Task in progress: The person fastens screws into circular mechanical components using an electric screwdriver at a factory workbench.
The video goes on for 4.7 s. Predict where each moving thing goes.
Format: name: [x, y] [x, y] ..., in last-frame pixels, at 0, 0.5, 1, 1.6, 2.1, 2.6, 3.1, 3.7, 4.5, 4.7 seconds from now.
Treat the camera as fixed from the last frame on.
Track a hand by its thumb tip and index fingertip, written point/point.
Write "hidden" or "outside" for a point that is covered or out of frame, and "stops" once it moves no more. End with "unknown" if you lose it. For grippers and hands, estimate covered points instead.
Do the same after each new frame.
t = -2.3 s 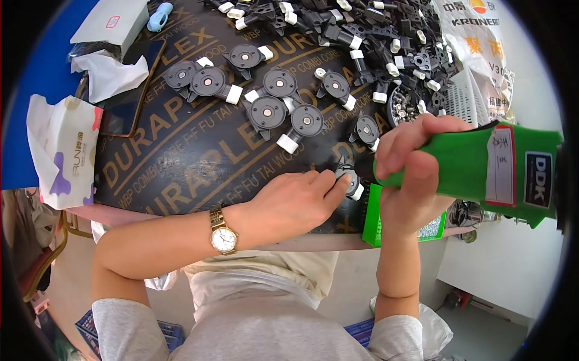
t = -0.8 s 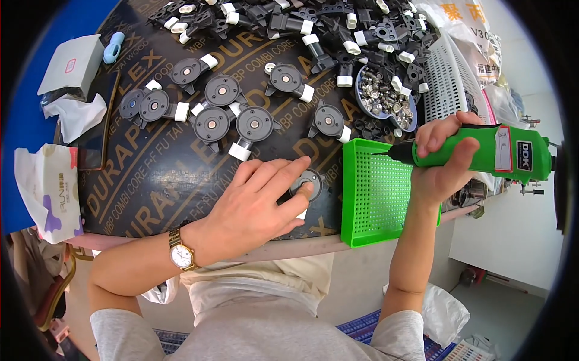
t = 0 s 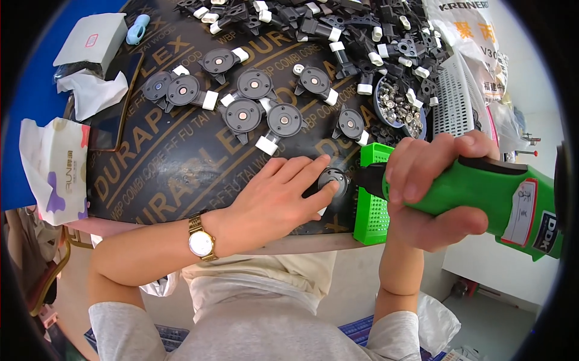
green electric screwdriver: [470, 197] [463, 198] [455, 162] [495, 174] [484, 159] [481, 157] [482, 155] [492, 166] [482, 189] [478, 180]
black circular component with white tip: [332, 183] [333, 183] [332, 184] [315, 184] [142, 256] hidden hidden hidden hidden hidden
black circular component with white tip: [351, 124] [351, 124] [351, 124] [351, 124] [351, 124] [351, 124] [346, 122] [343, 160] [337, 173] [337, 174]
left hand: [311, 216]/[334, 187] [312, 216]/[332, 187] [312, 213]/[335, 186] [303, 209]/[312, 187] [151, 258]/[142, 251] [204, 274]/[199, 255] [327, 149]/[344, 126] [317, 180]/[339, 159] [323, 197]/[338, 175] [323, 194]/[335, 178]
right hand: [485, 258]/[468, 139] [464, 262]/[447, 128] [391, 159]/[403, 107] [508, 171]/[485, 111] [469, 145]/[466, 125] [459, 145]/[459, 127] [449, 143]/[457, 123] [478, 160]/[474, 129] [458, 207]/[448, 124] [421, 177]/[430, 124]

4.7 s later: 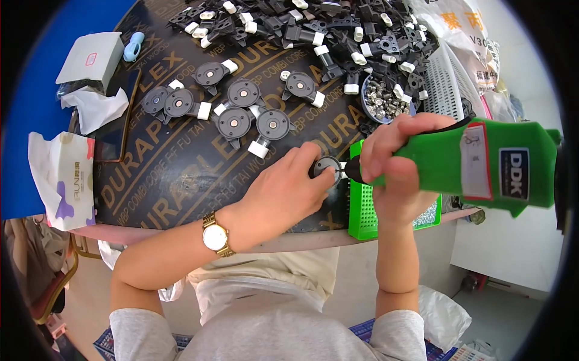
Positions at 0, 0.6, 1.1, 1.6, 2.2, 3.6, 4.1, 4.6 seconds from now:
green electric screwdriver: [457, 162] [460, 133] [476, 157] [474, 153] [456, 169] [449, 132] [475, 160] [471, 164]
left hand: [316, 192]/[326, 176] [321, 191]/[332, 174] [323, 191]/[327, 174] [318, 191]/[331, 166] [328, 186]/[333, 152] [332, 189]/[332, 162] [330, 197]/[324, 164] [331, 198]/[323, 163]
right hand: [392, 164]/[406, 114] [429, 115]/[419, 97] [464, 152]/[457, 120] [462, 153]/[448, 120] [484, 218]/[442, 101] [459, 151]/[400, 70] [480, 168]/[458, 120] [468, 169]/[451, 125]

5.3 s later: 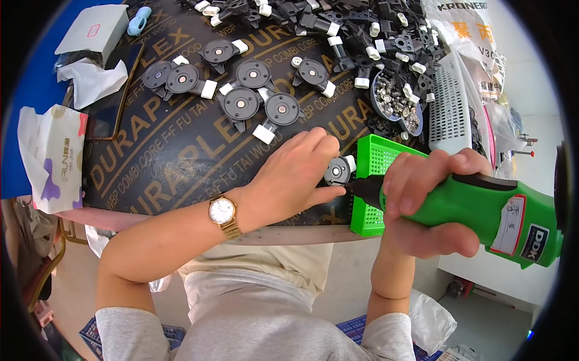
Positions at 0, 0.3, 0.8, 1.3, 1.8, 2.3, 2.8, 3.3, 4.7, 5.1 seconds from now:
green electric screwdriver: [466, 208] [463, 184] [468, 169] [486, 171] [477, 165] [481, 173] [475, 112] [461, 103] [484, 166] [482, 171]
black circular component with white tip: [337, 171] [336, 169] [337, 168] [152, 268] [134, 244] hidden hidden hidden hidden hidden
black circular component with white tip: [282, 109] [282, 109] [282, 109] [282, 109] [282, 109] [284, 110] [308, 129] [309, 133] stops
left hand: [333, 190]/[330, 156] [335, 189]/[329, 155] [335, 191]/[327, 159] [156, 282]/[146, 263] [135, 247]/[126, 227] [274, 133]/[287, 110] [298, 154]/[309, 132] [300, 153]/[312, 132] [296, 171]/[320, 137] [298, 171]/[316, 140]
right hand: [472, 280]/[459, 149] [426, 200]/[432, 127] [406, 144]/[424, 118] [486, 158]/[479, 135] [464, 148]/[462, 131] [475, 155]/[473, 137] [491, 113]/[448, 51] [450, 93]/[422, 49] [477, 162]/[467, 132] [479, 171]/[465, 138]

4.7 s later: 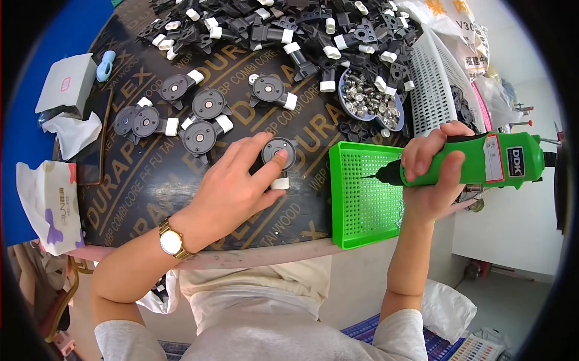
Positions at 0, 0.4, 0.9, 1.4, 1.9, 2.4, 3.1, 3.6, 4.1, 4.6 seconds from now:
green electric screwdriver: [470, 162] [469, 169] [480, 178] [404, 120] [369, 55] [480, 154] [468, 183] [476, 190] [428, 206] [403, 192]
black circular component with white tip: [279, 153] [279, 154] [287, 158] [288, 160] [290, 159] [286, 156] [277, 169] [277, 172] [280, 177] [282, 178]
left hand: [271, 191]/[286, 155] [272, 191]/[283, 159] [276, 196]/[294, 162] [280, 195]/[292, 163] [284, 196]/[294, 161] [279, 195]/[291, 161] [273, 191]/[276, 172] [270, 191]/[278, 167] [280, 200]/[282, 176] [283, 199]/[285, 175]
right hand: [460, 160]/[447, 124] [464, 170]/[445, 131] [503, 192]/[477, 119] [348, 128]/[330, 38] [262, 74]/[288, 49] [502, 173]/[450, 64] [472, 208]/[448, 135] [500, 238]/[471, 132] [447, 311]/[425, 123] [419, 282]/[376, 101]

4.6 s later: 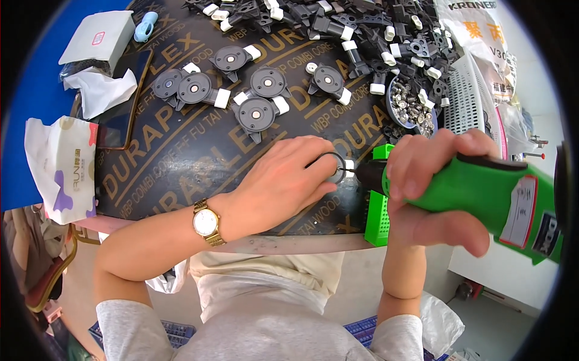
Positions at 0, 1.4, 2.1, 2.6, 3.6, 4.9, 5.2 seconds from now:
green electric screwdriver: [470, 194] [492, 213] [487, 205] [494, 198] [456, 116] [493, 208] [491, 211]
black circular component with white tip: [256, 115] [256, 115] [256, 115] [309, 154] [320, 155] [319, 159] [320, 160]
left hand: [326, 189]/[334, 165] [145, 248]/[138, 227] [196, 178]/[203, 148] [272, 177]/[302, 154] [295, 174]/[314, 158] [290, 181]/[317, 161] [294, 189]/[319, 162]
right hand: [474, 264]/[457, 120] [489, 217]/[490, 171] [488, 209]/[487, 162] [519, 235]/[513, 148] [390, 99]/[398, 74] [499, 226]/[486, 170] [494, 230]/[482, 169]

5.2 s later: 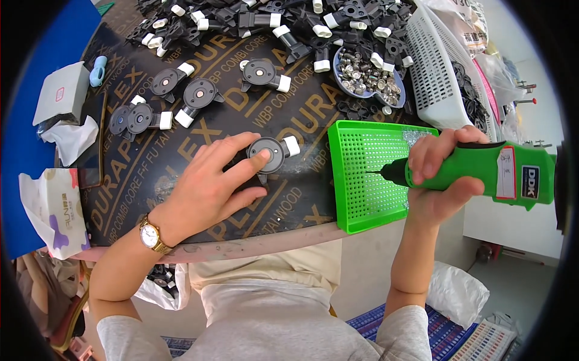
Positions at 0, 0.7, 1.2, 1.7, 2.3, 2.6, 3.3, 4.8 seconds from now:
green electric screwdriver: [478, 170] [437, 146] [350, 122] [383, 84] [486, 171] [483, 174] [476, 181] [373, 54]
black circular component with white tip: [266, 155] [281, 165] [279, 163] [279, 163] [259, 167] [264, 159] [275, 157] [281, 163]
left hand: [253, 190]/[267, 158] [264, 192]/[285, 165] [268, 193]/[285, 164] [265, 190]/[286, 163] [264, 189]/[262, 170] [255, 185]/[265, 164] [253, 187]/[280, 162] [265, 188]/[291, 164]
right hand: [485, 194]/[456, 120] [496, 258]/[419, 41] [384, 258]/[307, 40] [308, 78]/[341, 39] [490, 189]/[466, 113] unknown

